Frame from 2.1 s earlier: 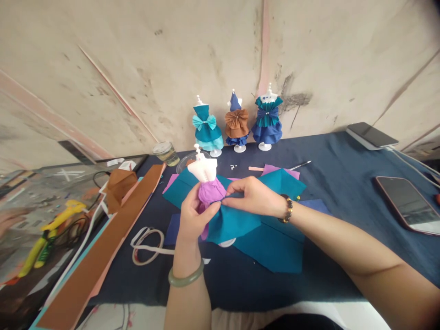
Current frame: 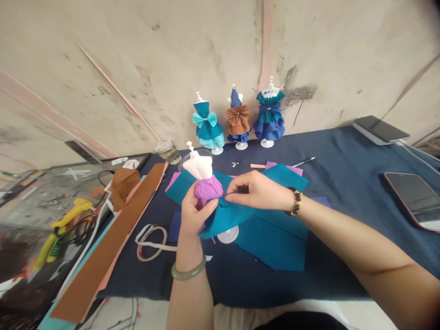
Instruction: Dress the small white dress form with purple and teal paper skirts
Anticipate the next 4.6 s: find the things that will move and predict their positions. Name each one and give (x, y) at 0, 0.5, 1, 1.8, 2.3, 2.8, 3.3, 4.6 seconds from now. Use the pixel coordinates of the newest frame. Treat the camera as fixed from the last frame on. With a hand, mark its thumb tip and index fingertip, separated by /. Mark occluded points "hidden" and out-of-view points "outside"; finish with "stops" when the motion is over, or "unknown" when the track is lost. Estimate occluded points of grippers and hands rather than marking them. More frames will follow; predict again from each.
white dress form with purple skirt: (204, 177) (205, 179) (207, 177) (215, 176) (205, 182) (203, 180) (204, 180) (208, 178)
left hand: (218, 199)/(209, 181) (217, 199)/(209, 183) (214, 200)/(212, 181) (208, 191)/(201, 182) (215, 195)/(204, 179) (211, 192)/(199, 179) (211, 193)/(199, 180) (218, 197)/(205, 177)
right hand: (226, 200)/(230, 203) (223, 201)/(227, 203) (224, 198)/(225, 190) (223, 201)/(222, 190) (220, 203)/(218, 188) (225, 201)/(222, 202) (223, 203)/(220, 206) (227, 199)/(228, 199)

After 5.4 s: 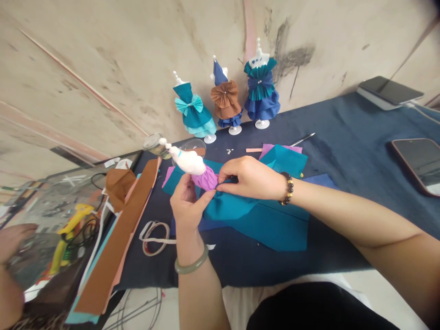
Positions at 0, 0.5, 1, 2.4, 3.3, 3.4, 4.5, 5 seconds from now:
white dress form with purple skirt: (199, 171) (198, 169) (196, 168) (213, 168) (235, 131) (238, 127) (231, 133) (218, 163)
pleated teal paper skirt: (225, 205) (226, 205) (225, 205) (233, 205) (229, 171) (231, 168) (228, 177) (231, 197)
left hand: (214, 190)/(198, 169) (212, 187)/(198, 167) (209, 187)/(196, 167) (226, 193)/(186, 158) (218, 178)/(195, 158) (218, 178)/(196, 158) (203, 175)/(185, 164) (228, 185)/(202, 166)
right hand: (219, 187)/(222, 187) (219, 188)/(221, 187) (219, 190)/(218, 192) (216, 193)/(201, 156) (226, 144)/(234, 129) (228, 140)/(236, 126) (224, 152)/(226, 132) (212, 180)/(214, 142)

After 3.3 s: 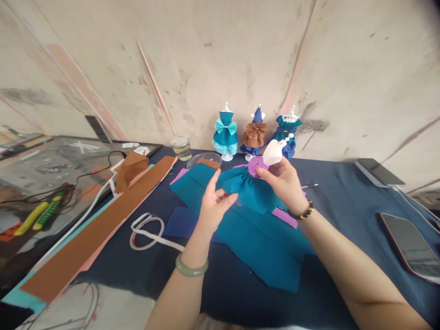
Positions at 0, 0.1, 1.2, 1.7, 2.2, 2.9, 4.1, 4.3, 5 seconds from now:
white dress form with purple skirt: (265, 161) (268, 160) (263, 162) (243, 181) (226, 174) stops
pleated teal paper skirt: (249, 191) (251, 189) (249, 194) (245, 213) (241, 207) (241, 208) stops
left hand: (237, 193)/(219, 170) (237, 194)/(220, 170) (221, 187)/(208, 172) (243, 202)/(227, 179) (230, 194)/(215, 172) (230, 195)/(221, 177) (233, 197)/(223, 180) stops
right hand: (256, 168)/(262, 160) (259, 166)/(264, 158) (255, 174)/(257, 160) (235, 193)/(245, 163) (241, 190)/(244, 189) (240, 196)/(240, 196) (239, 196)/(242, 196) (241, 197)/(240, 197) (242, 198)/(237, 199)

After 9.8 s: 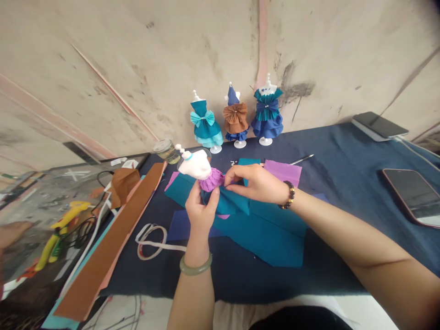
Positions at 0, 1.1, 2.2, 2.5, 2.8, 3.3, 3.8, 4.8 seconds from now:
white dress form with purple skirt: (205, 173) (212, 172) (210, 173) (210, 174) (210, 173) (214, 175) (224, 179) (242, 150)
pleated teal paper skirt: (231, 202) (234, 200) (234, 202) (234, 201) (234, 200) (237, 202) (240, 204) (209, 165)
left hand: (217, 188)/(209, 177) (222, 191)/(215, 179) (219, 190)/(213, 180) (220, 190)/(214, 180) (223, 190)/(214, 178) (225, 193)/(215, 176) (232, 197)/(212, 172) unknown
right hand: (229, 187)/(228, 188) (227, 186)/(226, 188) (226, 188)/(225, 191) (225, 187)/(228, 185) (226, 186)/(229, 182) (228, 189)/(216, 171) (225, 196)/(224, 181) (235, 160)/(235, 145)

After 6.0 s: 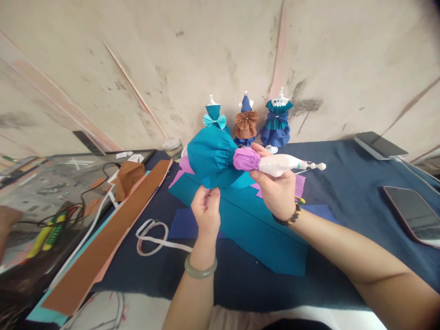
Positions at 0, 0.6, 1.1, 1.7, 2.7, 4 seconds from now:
white dress form with purple skirt: (260, 162) (261, 169) (285, 138) (243, 169) (209, 176) (209, 174)
pleated teal paper skirt: (212, 157) (213, 156) (236, 152) (253, 207) (231, 215) (234, 208)
left hand: (217, 189)/(215, 193) (227, 194)/(222, 188) (223, 189)/(218, 185) (213, 188)/(214, 180) (213, 192)/(210, 179) (214, 190)/(206, 175)
right hand: (249, 170)/(249, 155) (249, 177)/(253, 161) (275, 145)/(273, 139) (240, 177)/(239, 171) (240, 200)/(231, 193) (260, 207)/(236, 182)

